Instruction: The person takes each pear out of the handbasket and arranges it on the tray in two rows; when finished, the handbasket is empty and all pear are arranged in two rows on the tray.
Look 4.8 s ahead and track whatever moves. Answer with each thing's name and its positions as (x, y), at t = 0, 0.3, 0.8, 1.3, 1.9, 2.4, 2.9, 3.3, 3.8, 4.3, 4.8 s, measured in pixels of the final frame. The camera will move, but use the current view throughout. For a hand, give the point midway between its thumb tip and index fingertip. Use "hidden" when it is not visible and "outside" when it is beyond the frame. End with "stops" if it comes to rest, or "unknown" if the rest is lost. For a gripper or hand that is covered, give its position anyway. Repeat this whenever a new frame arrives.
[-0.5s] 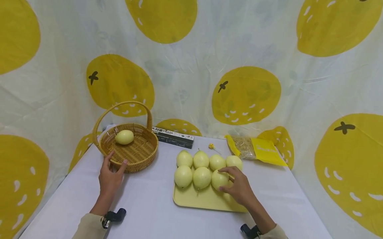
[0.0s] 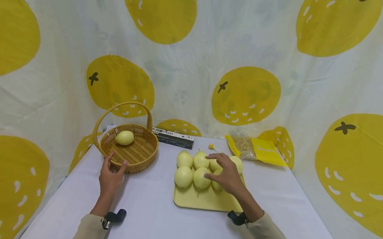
pale yellow pear: (124, 138) (124, 138) (124, 138) (124, 138) (124, 138) (124, 138) (128, 142) (128, 142) (127, 144) (130, 141) (149, 141)
right hand: (209, 168) (190, 157) (163, 146) (142, 140) (129, 140) (126, 139) (129, 141) (130, 142) (129, 144) (131, 141) (151, 141)

